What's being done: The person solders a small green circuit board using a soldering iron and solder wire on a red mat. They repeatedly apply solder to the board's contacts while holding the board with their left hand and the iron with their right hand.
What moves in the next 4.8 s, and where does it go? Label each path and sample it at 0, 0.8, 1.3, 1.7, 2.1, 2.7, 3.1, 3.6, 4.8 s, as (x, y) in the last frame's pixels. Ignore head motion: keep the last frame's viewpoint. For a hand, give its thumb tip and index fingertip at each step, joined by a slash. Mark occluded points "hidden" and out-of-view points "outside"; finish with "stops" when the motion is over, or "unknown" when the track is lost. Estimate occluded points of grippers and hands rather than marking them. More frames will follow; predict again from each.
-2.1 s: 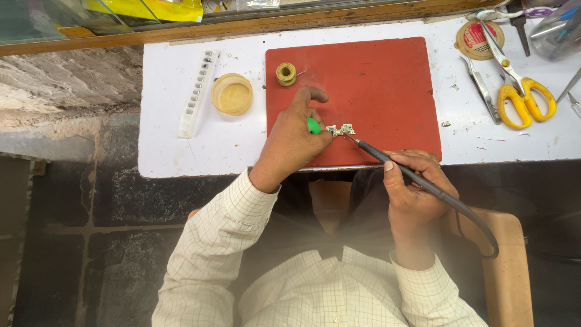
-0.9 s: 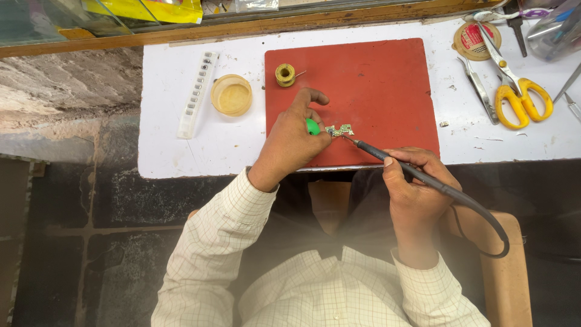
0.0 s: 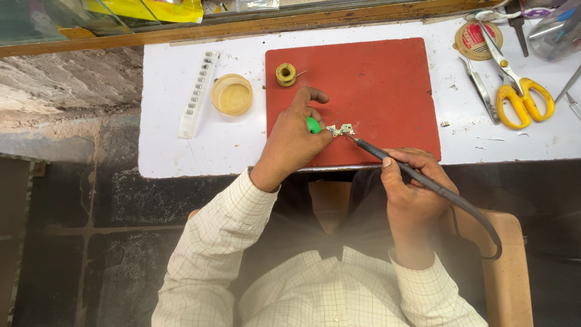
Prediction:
black soldering iron: (401, 167) (402, 169) (402, 168) (401, 168) (403, 167) (405, 168) (402, 167) (402, 168) (428, 168)
green spool of desoldering wick: (312, 125) (314, 127) (314, 124) (313, 123) (315, 123) (317, 123) (313, 122) (312, 124) (258, 93)
left hand: (331, 132)/(324, 101) (327, 135)/(326, 102) (338, 131)/(325, 100) (334, 130)/(324, 99) (332, 129)/(325, 98) (333, 128)/(327, 97) (328, 130)/(324, 98) (329, 131)/(324, 101) (280, 91)/(265, 62)
right hand: (388, 160)/(393, 153) (389, 162)/(395, 157) (388, 161)/(393, 155) (388, 161)/(393, 155) (390, 161)/(395, 155) (393, 161)/(398, 155) (390, 161)/(395, 155) (390, 160)/(393, 154) (420, 163)/(433, 161)

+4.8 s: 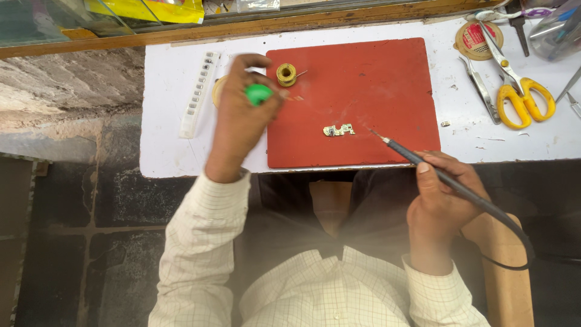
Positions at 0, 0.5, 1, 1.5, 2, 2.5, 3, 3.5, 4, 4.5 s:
black soldering iron: (428, 168) (440, 170) (444, 175) (441, 178) (424, 175) (395, 176) stops
green spool of desoldering wick: (259, 94) (202, 96) (193, 82) (216, 78) stops
left hand: (280, 91)/(265, 62) (221, 81)/(201, 62) (199, 48)/(198, 40) (249, 69)/(235, 58) (333, 135)/(331, 126) (335, 127)/(333, 124) stops
right hand: (421, 163)/(433, 161) (439, 167)/(452, 165) (444, 171)/(452, 174) (441, 177)/(449, 175) (416, 178)/(428, 169) (381, 171)/(389, 165) stops

